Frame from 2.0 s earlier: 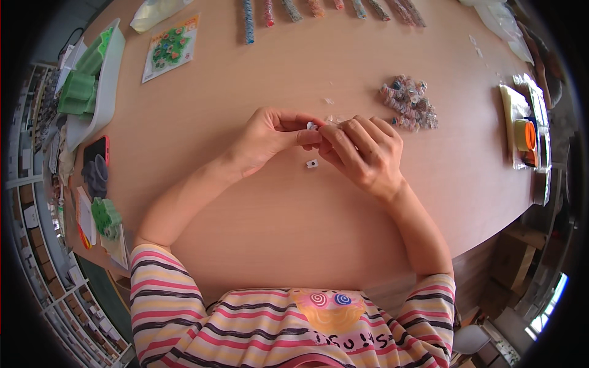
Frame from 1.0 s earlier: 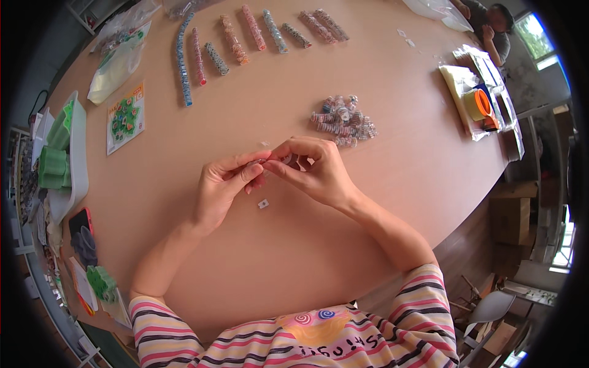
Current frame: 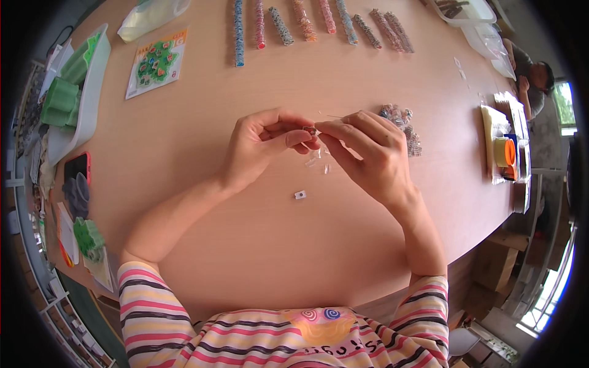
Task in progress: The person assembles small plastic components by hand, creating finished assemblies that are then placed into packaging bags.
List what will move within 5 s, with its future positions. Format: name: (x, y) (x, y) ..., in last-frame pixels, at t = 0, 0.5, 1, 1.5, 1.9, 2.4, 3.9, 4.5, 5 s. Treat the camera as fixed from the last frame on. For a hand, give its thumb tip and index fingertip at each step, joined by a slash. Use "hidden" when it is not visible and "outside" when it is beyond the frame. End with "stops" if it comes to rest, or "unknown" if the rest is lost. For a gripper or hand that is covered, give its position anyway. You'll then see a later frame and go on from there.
small white square piece with dark dot: (300, 195) (300, 195) (300, 195) (300, 195) (300, 195) (300, 195) (303, 197) (308, 165) (309, 167)
small reddish patterned piece: (312, 132) (307, 130) (313, 124) (320, 118) (313, 126) hidden hidden hidden hidden
left hand: (306, 135)/(312, 129) (296, 131)/(309, 120) (303, 137)/(312, 125) (296, 126)/(306, 113) (303, 127)/(312, 122) (303, 128)/(310, 124) (293, 201)/(304, 184) (293, 161)/(305, 157) (294, 164)/(306, 155)
right hand: (329, 135)/(328, 127) (318, 140)/(317, 131) (318, 136)/(326, 141) (329, 123)/(334, 121) (320, 131)/(328, 129) (313, 131)/(316, 126) (365, 133)/(355, 116) (324, 176)/(312, 166) (329, 170)/(325, 160)

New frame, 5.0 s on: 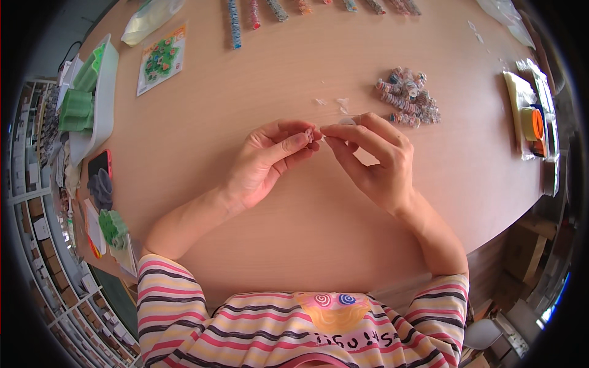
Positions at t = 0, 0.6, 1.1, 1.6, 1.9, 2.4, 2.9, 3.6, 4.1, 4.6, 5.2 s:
small white square piece with dark dot: (309, 136) (312, 138) (315, 139) hidden hidden hidden hidden (323, 150) hidden hidden hidden
left hand: (297, 136)/(311, 126) (300, 142)/(313, 129) (304, 145)/(314, 132) (310, 147)/(322, 135) (311, 142)/(322, 134) (313, 142)/(310, 109) (317, 154)/(311, 115) (317, 151)/(326, 137) (316, 149)/(325, 135) (313, 150)/(322, 133) (314, 149)/(320, 137)
right hand: (335, 140)/(328, 129) (326, 148)/(324, 137) (328, 145)/(333, 143) (327, 153)/(337, 150) (331, 148)/(337, 143) (336, 152)/(330, 142) (335, 161)/(341, 153) (338, 145)/(345, 138) (332, 161)/(340, 153) (333, 156)/(336, 146) (323, 162)/(333, 156)

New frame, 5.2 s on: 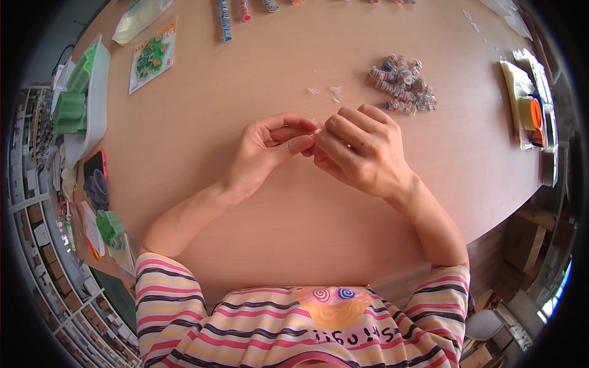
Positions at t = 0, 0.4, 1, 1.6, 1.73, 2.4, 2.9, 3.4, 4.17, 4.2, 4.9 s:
clear plastic scraps: (335, 93) (335, 93) (335, 93) (335, 93) (335, 93) (335, 93) (335, 93) (335, 93) (334, 114) (334, 114) hidden
left hand: (309, 139)/(315, 127) (293, 126)/(303, 108) (404, 7)/(408, 6) (339, 32)/(352, 28) (368, 10)/(381, 6) (400, 4)/(403, 1) outside (313, 155)/(330, 111) (325, 107)/(331, 95) (322, 110)/(329, 98) (314, 132)/(324, 126)
right hand: (318, 151)/(328, 145) (339, 134)/(349, 128) (357, 164)/(359, 154) (448, 36)/(447, 31) (425, 19)/(432, 17) (406, 10)/(412, 12) (396, 7)/(402, 7) (355, 117)/(351, 86) (338, 128)/(336, 91) (336, 131)/(333, 95) (352, 144)/(353, 139)

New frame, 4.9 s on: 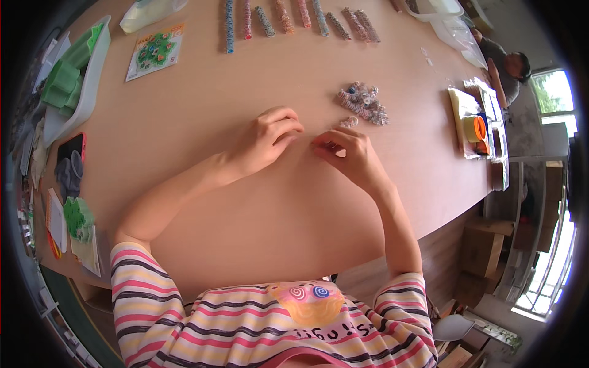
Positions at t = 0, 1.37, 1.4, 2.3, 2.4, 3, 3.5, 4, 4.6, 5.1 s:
short wrapped stack of pieces: (348, 122) (348, 122) (348, 122) (345, 126) (341, 125) (305, 127) (266, 107) (289, 109) hidden hidden
left hand: (288, 138)/(296, 134) (436, 95)/(429, 71) (437, 94)/(431, 71) (351, 124)/(344, 108) (345, 142)/(339, 119) (309, 131)/(310, 123) (278, 108)/(282, 104) (277, 110)/(288, 101) (272, 99)/(281, 83) (290, 115)/(296, 114)
right hand: (319, 149)/(320, 144) (453, 76)/(452, 70) (454, 78)/(452, 72) (442, 74)/(444, 73) (449, 80)/(451, 81) (367, 116)/(363, 88) (304, 124)/(302, 112) (306, 121)/(302, 108) (318, 109)/(310, 89) (299, 119)/(296, 104)

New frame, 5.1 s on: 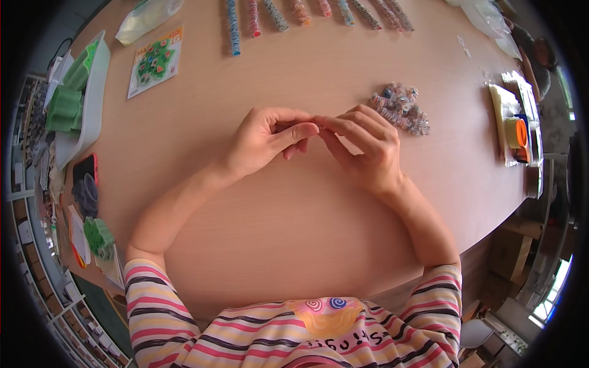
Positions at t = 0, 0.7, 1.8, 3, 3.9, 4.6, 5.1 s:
clear wrapper with round label: hidden hidden (353, 114) (324, 135) (341, 120) (347, 113) (352, 108)
small blue gem piece: hidden hidden hidden (309, 136) (313, 131) (314, 131) (300, 110)
left hand: (314, 131)/(321, 126) (303, 126)/(318, 107) (302, 126)/(310, 129) (303, 137)/(303, 124) (310, 134)/(319, 123) (310, 135)/(321, 128) (295, 118)/(310, 110)
right hand: (325, 135)/(320, 118) (315, 141)/(314, 126) (349, 121)/(342, 121) (323, 140)/(326, 144) (328, 138)/(319, 119) (320, 143)/(328, 142) (332, 125)/(321, 112)

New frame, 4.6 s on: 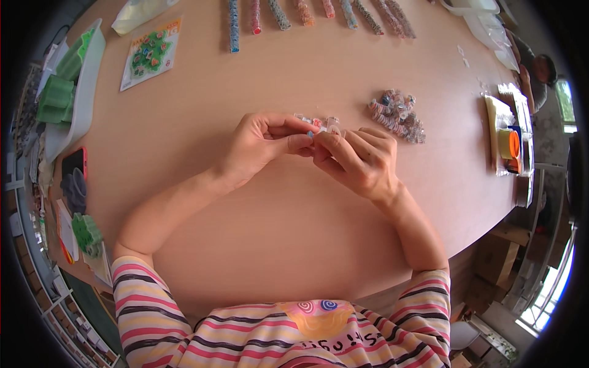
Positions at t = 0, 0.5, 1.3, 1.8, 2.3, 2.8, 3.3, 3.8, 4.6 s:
clear wrapper with round label: (346, 118) (352, 113) (332, 131) (323, 138) (316, 126) (318, 122) (313, 123) (333, 124) (325, 133)
small blue gem piece: (311, 134) (298, 113) (279, 92) stops
small gray square piece: hidden hidden hidden (300, 126) (306, 128) (307, 127) (304, 125) (272, 98) (255, 88)
left hand: (307, 138)/(318, 131) (293, 120)/(308, 113) (291, 129)/(299, 117) (294, 128)/(299, 130) (301, 129)/(310, 126) (300, 130)/(309, 126) (302, 128)/(311, 126) (262, 101)/(264, 101) (297, 152)/(301, 140)
right hand: (316, 146)/(325, 146) (330, 129)/(320, 116) (332, 137)/(328, 119) (321, 144)/(319, 136) (320, 131)/(318, 143) (321, 125)/(323, 138) (316, 127)/(320, 139) (334, 124)/(323, 127) (327, 135)/(330, 130)

